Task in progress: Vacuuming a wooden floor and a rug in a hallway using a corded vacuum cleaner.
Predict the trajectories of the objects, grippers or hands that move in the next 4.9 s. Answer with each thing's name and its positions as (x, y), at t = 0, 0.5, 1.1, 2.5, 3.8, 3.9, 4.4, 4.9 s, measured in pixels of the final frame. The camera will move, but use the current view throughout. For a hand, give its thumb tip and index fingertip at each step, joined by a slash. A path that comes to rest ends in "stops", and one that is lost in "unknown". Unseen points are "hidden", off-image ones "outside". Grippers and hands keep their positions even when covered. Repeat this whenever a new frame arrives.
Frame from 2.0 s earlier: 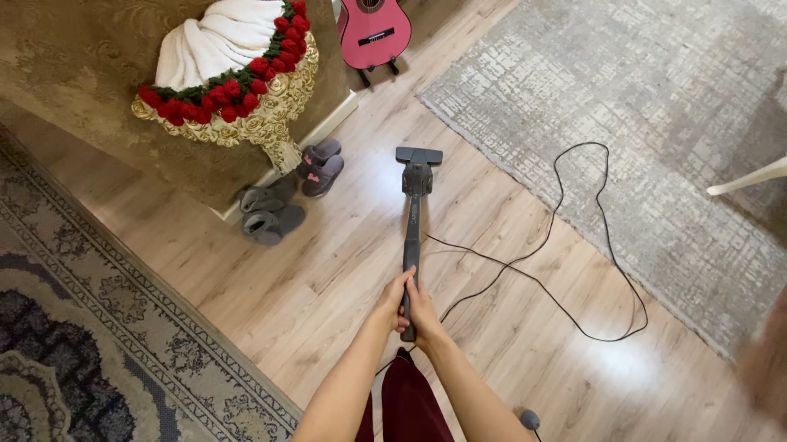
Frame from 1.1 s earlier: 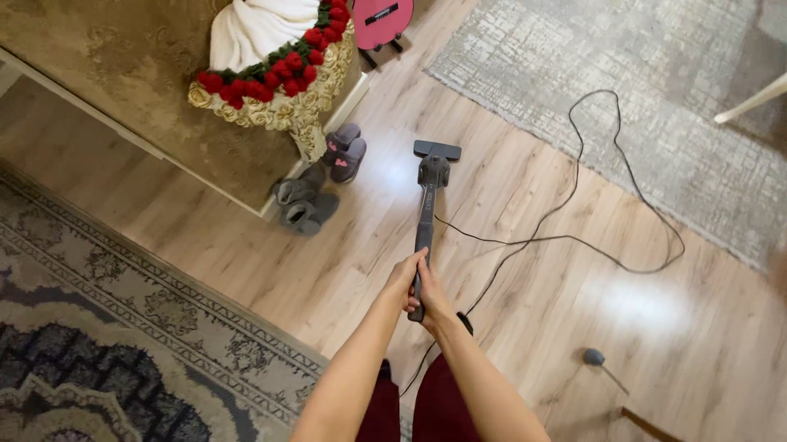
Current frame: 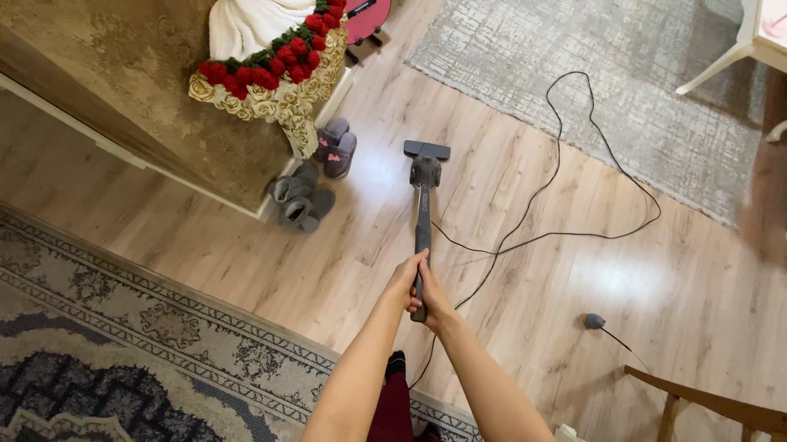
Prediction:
gray corded stick vacuum cleaner: (424, 199) (415, 196) (408, 270) (388, 304) (388, 294) (387, 293) (396, 295) (396, 298)
left hand: (426, 249)/(423, 275) (415, 246)/(411, 275) (408, 328)/(405, 354) (378, 370)/(371, 403) (382, 360)/(380, 389) (382, 358)/(382, 386) (393, 356)/(391, 386) (395, 361)/(392, 391)
right hand: (424, 257)/(412, 272) (413, 255)/(402, 264) (404, 345)/(392, 351) (373, 386)/(366, 390) (377, 374)/(367, 380) (377, 373)/(367, 380) (386, 375)/(376, 374) (389, 376)/(378, 382)

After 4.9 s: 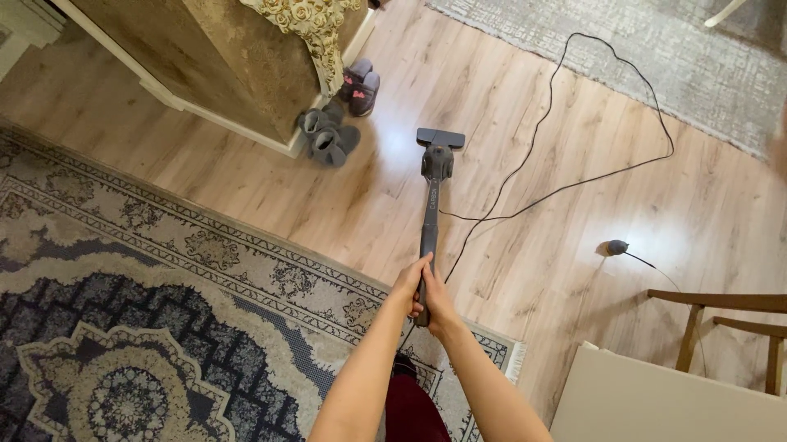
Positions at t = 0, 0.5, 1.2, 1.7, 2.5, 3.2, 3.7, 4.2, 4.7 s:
gray corded stick vacuum cleaner: (433, 193) (433, 196) (426, 221) (414, 221) (431, 169) (411, 165) (353, 188) (280, 263) (257, 320)
left hand: (430, 252)/(427, 281) (427, 257)/(427, 285) (425, 258)/(421, 287) (412, 255)/(403, 286) (430, 203)/(441, 227) (402, 206)/(408, 230) (363, 216)/(367, 239) (306, 288)/(318, 303) (288, 348)/(303, 365)
right hand: (427, 261)/(415, 270) (425, 268)/(413, 273) (424, 269)/(412, 283) (405, 265)/(398, 277) (422, 216)/(420, 229) (391, 217)/(390, 225) (355, 229)/(357, 243) (298, 317)/(299, 327) (283, 387)/(288, 391)

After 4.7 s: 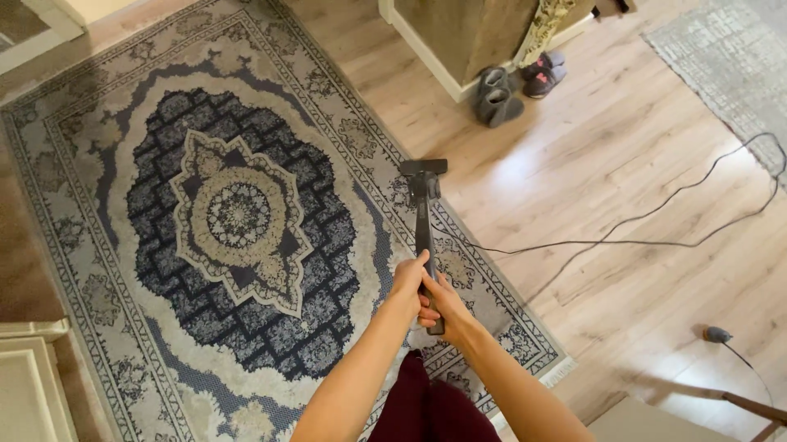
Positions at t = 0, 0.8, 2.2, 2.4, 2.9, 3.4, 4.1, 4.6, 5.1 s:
gray corded stick vacuum cleaner: (422, 211) (392, 223) (355, 148) (358, 143) (363, 154) (343, 210) (298, 268) (301, 223) (296, 172)
left hand: (425, 249)/(427, 270) (405, 268)/(410, 283) (381, 180)/(388, 192) (382, 180)/(386, 183) (385, 188)/(387, 193) (363, 241)/(365, 246) (333, 278)/(335, 281) (337, 246)/(339, 251) (324, 193)/(327, 200)
right hand: (424, 270)/(423, 277) (407, 294)/(403, 296) (381, 193)/(378, 211) (382, 190)/(380, 208) (384, 203)/(382, 220) (352, 268)/(349, 286) (317, 318)/(320, 339) (326, 273)/(330, 291) (316, 207)/(315, 221)

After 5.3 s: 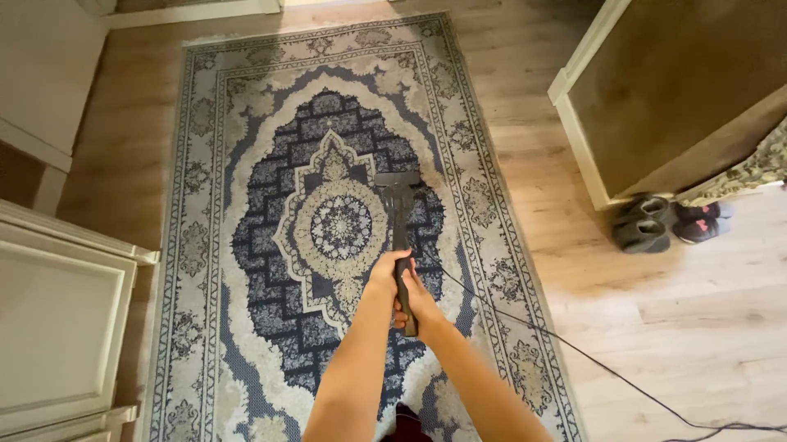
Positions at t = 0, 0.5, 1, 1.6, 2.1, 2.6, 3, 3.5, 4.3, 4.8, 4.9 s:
gray corded stick vacuum cleaner: (400, 220) (374, 241) (316, 276) (299, 207) (298, 174) (296, 180) (278, 200) (278, 207) (249, 133) (244, 118) (245, 119)
left hand: (410, 249)/(408, 256) (380, 273)/(381, 282) (342, 301)/(343, 308) (326, 237)/(327, 241) (323, 199)/(326, 206) (325, 194)/(326, 201) (325, 192)/(325, 195) (324, 202)/(325, 205) (278, 148)/(281, 154) (271, 144)/(272, 150) (270, 145)/(274, 153)
right hand: (407, 268)/(397, 273) (375, 295)/(366, 298) (334, 333)/(330, 328) (305, 253)/(301, 265) (298, 211)/(320, 218) (302, 201)/(317, 214) (284, 191)/(299, 217) (299, 213)/(313, 238) (257, 150)/(277, 167) (252, 147)/(270, 151) (254, 151)/(273, 162)

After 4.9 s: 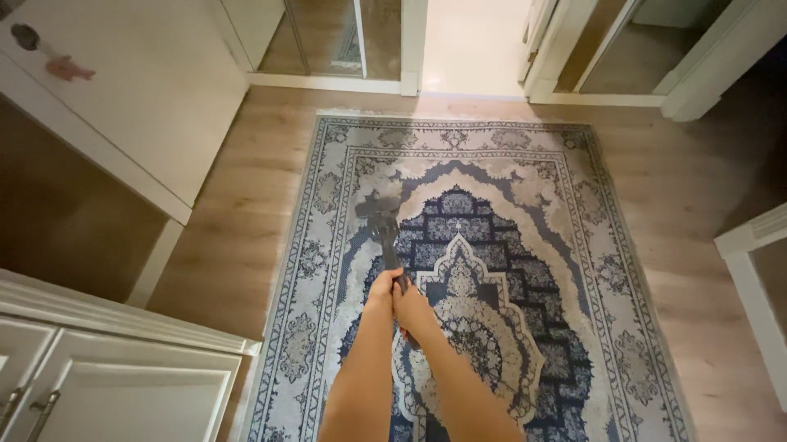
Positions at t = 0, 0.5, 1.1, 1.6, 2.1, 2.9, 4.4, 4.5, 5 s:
gray corded stick vacuum cleaner: (386, 237) (380, 263) (349, 298) (359, 264) (371, 189) (383, 168) (376, 143) stops
left hand: (403, 266)/(407, 277) (403, 295)/(407, 305) (357, 295)/(368, 314) (369, 238)/(361, 258) (380, 207)/(375, 230) (393, 172)/(389, 194) (389, 169)/(388, 184) (390, 166)/(388, 183) (391, 165)/(381, 169)
right hand: (395, 283)/(407, 292) (392, 316)/(400, 338) (337, 327)/(338, 336) (359, 246)/(354, 262) (376, 213)/(370, 228) (384, 183)/(383, 192) (375, 168)/(374, 169) stops

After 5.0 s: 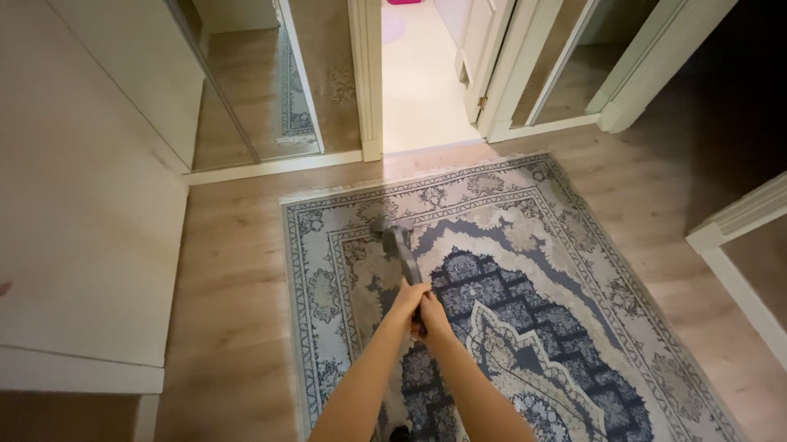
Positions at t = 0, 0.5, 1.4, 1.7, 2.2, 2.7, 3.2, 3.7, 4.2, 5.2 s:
gray corded stick vacuum cleaner: (403, 253) (404, 243) (406, 272) (405, 270) (410, 250) (408, 209) (409, 201) (402, 212) (378, 243) (342, 228)
left hand: (428, 281)/(408, 278) (431, 280)/(407, 278) (437, 277)/(426, 289) (432, 265)/(426, 275) (440, 244)/(443, 249) (433, 225)/(431, 231) (428, 223)/(428, 231) (422, 226)/(423, 235) (411, 239)/(414, 249) (353, 232)/(362, 238)
right hand: (421, 290)/(415, 294) (424, 286)/(417, 296) (423, 291)/(426, 313) (424, 275)/(425, 293) (433, 249)/(431, 264) (429, 228)/(426, 246) (418, 234)/(425, 242) (412, 240)/(416, 240) (413, 264)/(422, 267) (369, 244)/(379, 257)

